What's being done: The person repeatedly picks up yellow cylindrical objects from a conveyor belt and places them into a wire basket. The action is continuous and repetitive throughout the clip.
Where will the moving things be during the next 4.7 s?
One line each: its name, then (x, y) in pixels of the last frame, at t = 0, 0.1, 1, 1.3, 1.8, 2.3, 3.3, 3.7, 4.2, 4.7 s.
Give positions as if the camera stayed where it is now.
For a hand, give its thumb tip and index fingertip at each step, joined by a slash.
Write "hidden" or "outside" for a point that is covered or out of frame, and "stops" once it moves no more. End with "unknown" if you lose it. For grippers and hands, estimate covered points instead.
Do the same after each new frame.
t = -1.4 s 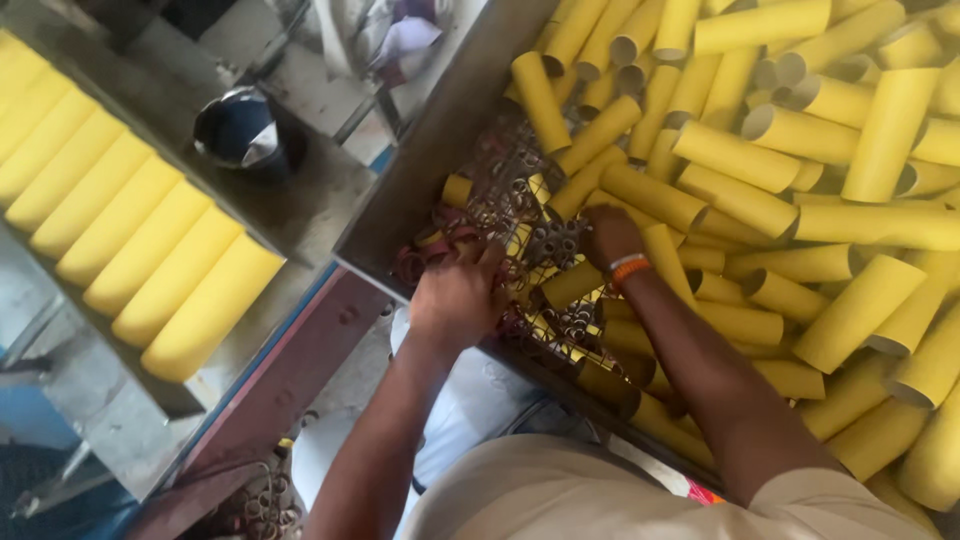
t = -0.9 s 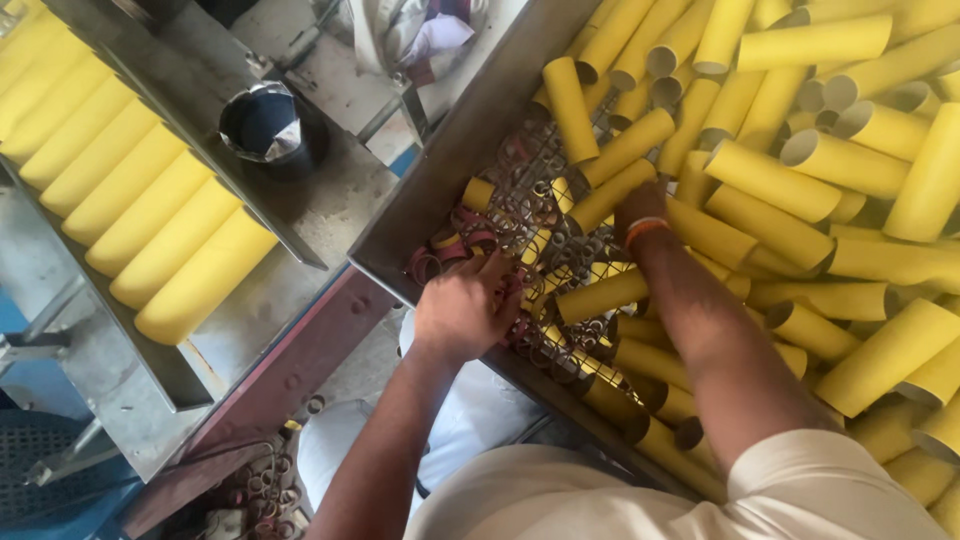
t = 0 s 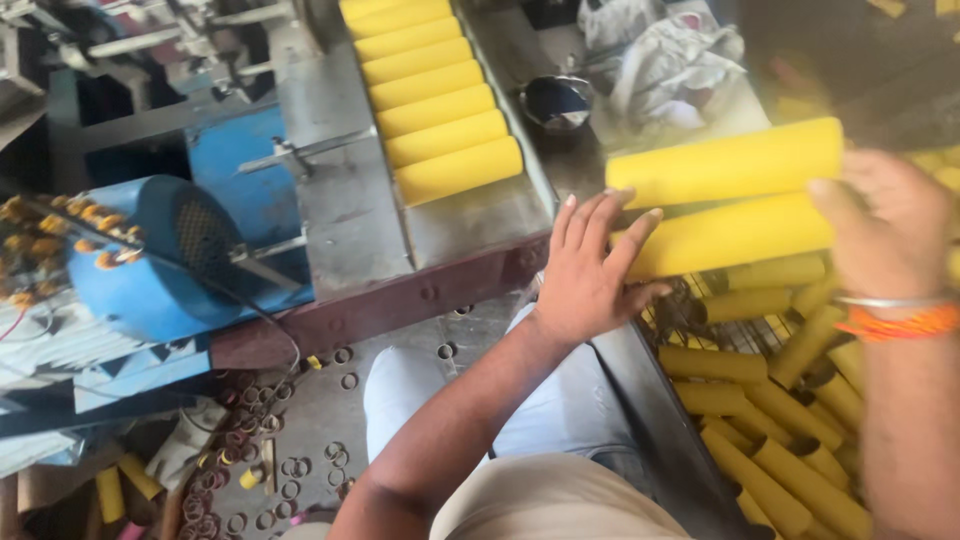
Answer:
pair of yellow cardboard tubes: (727, 198) (647, 181) (471, 190) (443, 143) stops
pair of yellow cardboard tubes: hidden hidden hidden (691, 369) (670, 375) (660, 366) (711, 286) (758, 212) (463, 186) (445, 181)
left hand: (658, 290)/(649, 218) (619, 267)/(620, 200) (463, 234)/(451, 185) (576, 245)/(578, 186) (665, 299)/(668, 262) (664, 292)/(659, 269) (666, 298)/(658, 268) (695, 303)/(683, 204) (455, 233)/(445, 170) (538, 232)/(531, 182)
right hand: (810, 192)/(815, 165) (728, 169)/(739, 138) (661, 233)/(665, 221) (723, 354)/(737, 346) (692, 360)/(714, 355) (691, 362)/(722, 347) (623, 344)/(628, 340) (817, 225)/(814, 216) (514, 143)/(526, 132) (672, 352)/(679, 339)

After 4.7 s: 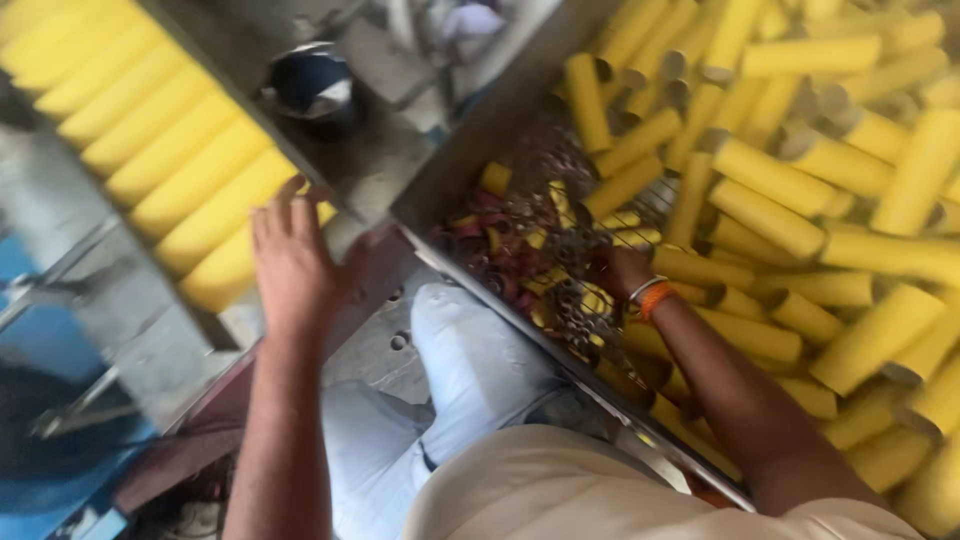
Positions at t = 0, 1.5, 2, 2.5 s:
pair of yellow cardboard tubes: (237, 235) (182, 201) stops
pair of yellow cardboard tubes: hidden (550, 201) (244, 258) (244, 261)
left hand: (370, 239)/(329, 193) (550, 279)/(495, 196) (322, 273)/(242, 224) (439, 268)/(408, 232)
right hand: (587, 261)/(589, 242) (626, 172)/(611, 150) (335, 185)/(295, 174) (549, 308)/(544, 299)

